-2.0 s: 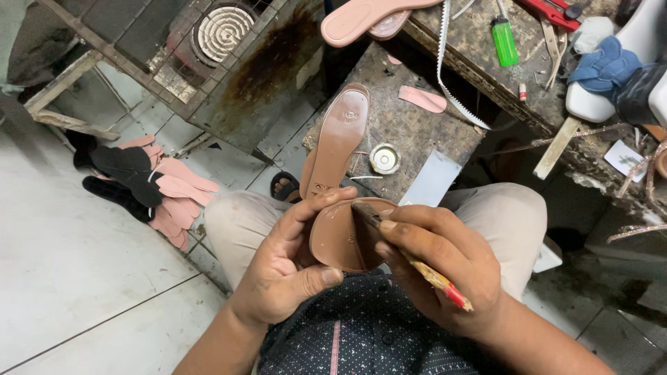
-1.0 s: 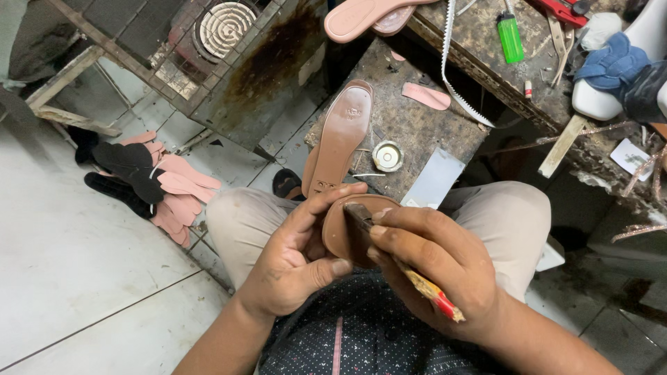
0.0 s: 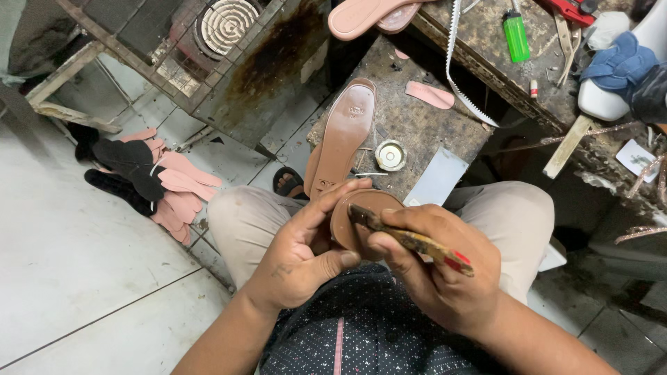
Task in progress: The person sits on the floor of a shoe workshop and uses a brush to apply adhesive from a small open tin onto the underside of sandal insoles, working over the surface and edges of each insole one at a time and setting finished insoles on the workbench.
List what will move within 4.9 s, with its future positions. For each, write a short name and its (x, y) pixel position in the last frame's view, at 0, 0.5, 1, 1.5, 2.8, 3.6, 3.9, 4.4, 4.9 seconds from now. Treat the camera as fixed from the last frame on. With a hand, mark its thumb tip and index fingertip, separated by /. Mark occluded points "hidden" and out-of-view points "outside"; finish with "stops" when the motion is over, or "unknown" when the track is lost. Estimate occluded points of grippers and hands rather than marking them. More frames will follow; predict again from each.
brown sandal sole: (367, 227) (371, 221) (369, 223) (370, 224) (361, 226) (268, 257) (274, 268) (262, 284) (289, 279)
glue brush with yellow and red handle: (411, 240) (398, 267) (402, 263) (397, 267) (406, 239) (411, 148) (407, 151) (418, 162) (397, 235)
left hand: (357, 259)/(360, 185) (359, 256)/(365, 180) (353, 254)/(362, 181) (357, 258)/(366, 183) (347, 252)/(361, 177) (248, 177)/(288, 172) (261, 179)/(301, 185) (288, 178)/(330, 181) (322, 181)/(363, 179)
right hand: (378, 242)/(394, 216) (369, 259)/(376, 230) (380, 260)/(381, 226) (377, 268)/(372, 234) (383, 234)/(384, 208) (402, 150)/(406, 144) (392, 151)/(397, 146) (409, 163)/(414, 154) (370, 235)/(370, 214)

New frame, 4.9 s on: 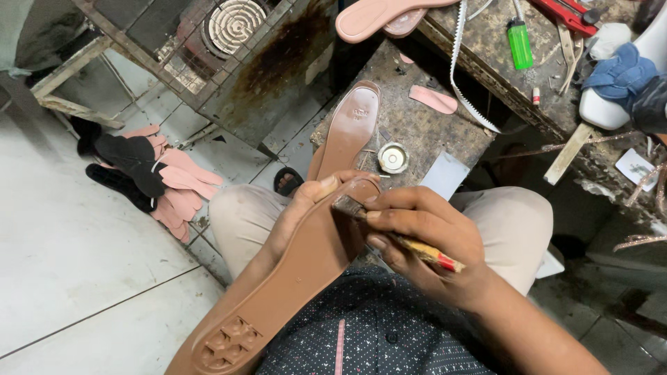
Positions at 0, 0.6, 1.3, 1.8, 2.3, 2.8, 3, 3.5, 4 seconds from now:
brown sandal sole: (290, 277) (291, 277) (294, 278) (286, 271) (300, 270) (303, 273) (303, 274) (304, 273) (309, 272)
glue brush with yellow and red handle: (399, 235) (403, 246) (397, 241) (414, 224) (390, 228) (389, 230) (378, 238) (393, 229) (373, 253)
left hand: (326, 181)/(366, 180) (331, 180)/(367, 180) (332, 185)/(371, 183) (336, 180)/(367, 179) (328, 177)/(370, 176) (337, 181)/(373, 179) (336, 180)/(371, 178) (336, 179)/(374, 181) (339, 173)/(368, 183)
right hand: (372, 235)/(373, 214) (374, 229)/(378, 211) (374, 227)/(378, 209) (386, 216)/(398, 200) (362, 225)/(377, 212) (363, 227)/(372, 207) (352, 234)/(363, 214) (366, 224)/(374, 206) (346, 248)/(351, 226)

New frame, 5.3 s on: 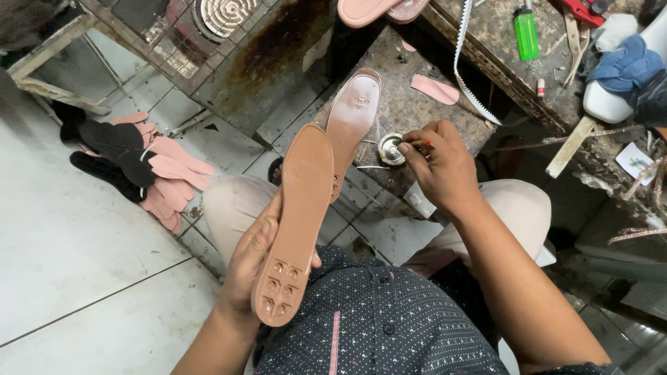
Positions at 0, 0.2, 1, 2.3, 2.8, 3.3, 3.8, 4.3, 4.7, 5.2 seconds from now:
brown sandal sole: (297, 224) (288, 214) (336, 237) (338, 237) (336, 237) (334, 232) (337, 236) (336, 240) (343, 234) (351, 225)
glue brush with yellow and red handle: (414, 147) (420, 151) (436, 194) (405, 224) (394, 236) (385, 257) (398, 245) (411, 229) (418, 214) (405, 239)
left hand: (265, 221)/(295, 184) (254, 208)/(285, 172) (308, 235)/(342, 201) (311, 235)/(344, 200) (313, 231)/(343, 197) (309, 221)/(342, 191) (312, 227)/(348, 196) (313, 233)/(347, 203) (319, 231)/(348, 197) (319, 221)/(348, 192)
right hand: (404, 151)/(408, 144) (411, 156)/(415, 147) (409, 192)/(422, 174) (375, 228)/(385, 200) (366, 239)/(378, 210) (357, 260)/(364, 236) (378, 251)/(375, 222) (388, 230)/(388, 203) (394, 212)/(401, 198) (378, 232)/(386, 214)

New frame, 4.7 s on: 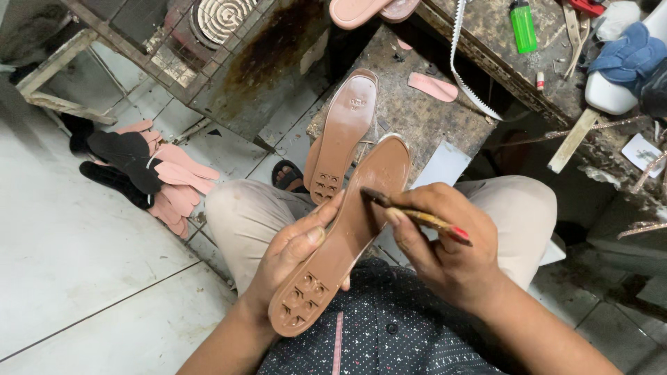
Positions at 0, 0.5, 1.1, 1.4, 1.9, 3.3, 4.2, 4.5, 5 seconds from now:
brown sandal sole: (342, 236) (350, 227) (346, 229) (347, 228) (314, 190) (371, 187) (370, 189) (372, 184) (369, 179)
glue brush with yellow and red handle: (416, 215) (402, 241) (395, 262) (396, 261) (415, 146) (417, 232) (429, 214) (412, 237) (387, 274)
left hand: (318, 234)/(347, 198) (317, 224)/(346, 194) (324, 213)/(360, 185) (323, 216)/(357, 190) (276, 203)/(313, 193) (294, 216)/(345, 195) (296, 225)/(345, 200) (305, 224)/(348, 197) (305, 219)/(346, 192)
right hand: (392, 213)/(398, 199) (375, 234)/(382, 216) (374, 261)/(370, 236) (371, 255)/(370, 233) (403, 151)/(406, 143) (390, 238)/(390, 213) (407, 209)/(412, 187) (386, 233)/(389, 210) (360, 268)/(363, 250)

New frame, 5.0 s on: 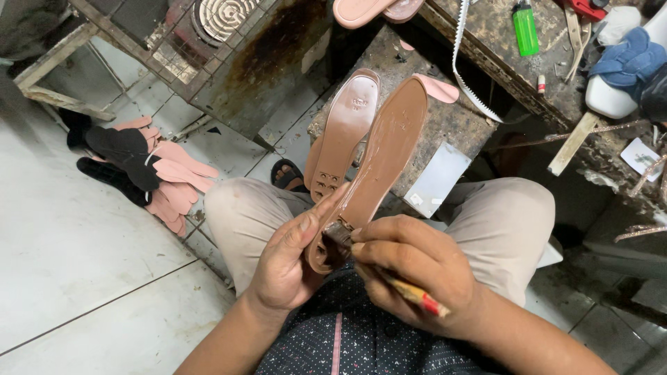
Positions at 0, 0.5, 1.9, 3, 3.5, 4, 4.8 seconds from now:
brown sandal sole: (370, 179) (370, 178) (367, 180) (314, 177) (307, 185) (332, 227) (361, 231)
glue brush with yellow and red handle: (388, 274) (420, 199) (390, 254) (427, 155) (413, 157) (427, 156) (402, 229)
left hand: (306, 218)/(347, 191) (308, 216)/(348, 188) (314, 207)/(352, 183) (250, 205)/(289, 176) (301, 226)/(269, 181) (275, 237)/(284, 178) (332, 260)/(337, 187)
right hand: (361, 267)/(365, 249) (396, 205)/(401, 185) (363, 254)/(365, 232) (417, 163)/(416, 145) (407, 163)/(401, 150) (417, 162)/(422, 150) (379, 233)/(383, 210)

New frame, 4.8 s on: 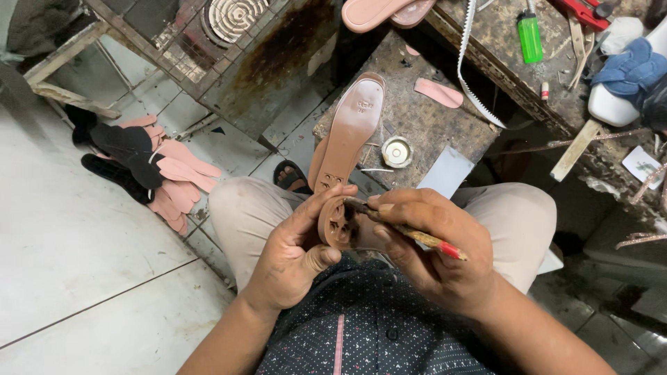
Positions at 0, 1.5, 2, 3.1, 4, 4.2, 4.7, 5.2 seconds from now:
brown sandal sole: (365, 231) (357, 229) (375, 234) (375, 242) (297, 255) stops
glue brush with yellow and red handle: (406, 229) (426, 156) (411, 221) (402, 235) (403, 205) (387, 228) (370, 255) (395, 213)
left hand: (336, 259)/(342, 188) (289, 224)/(304, 172) (328, 231)/(343, 175) (324, 224)/(344, 173) (317, 154)/(358, 153) (321, 157)/(360, 155) (321, 159)/(357, 159) (322, 163)/(361, 163)
right hand: (383, 233)/(388, 210) (423, 157)/(426, 149) (394, 234)/(392, 209) (385, 242)/(380, 227) (372, 204)/(383, 183) (362, 225)/(367, 206) (347, 235)/(352, 226) (371, 208)/(382, 191)

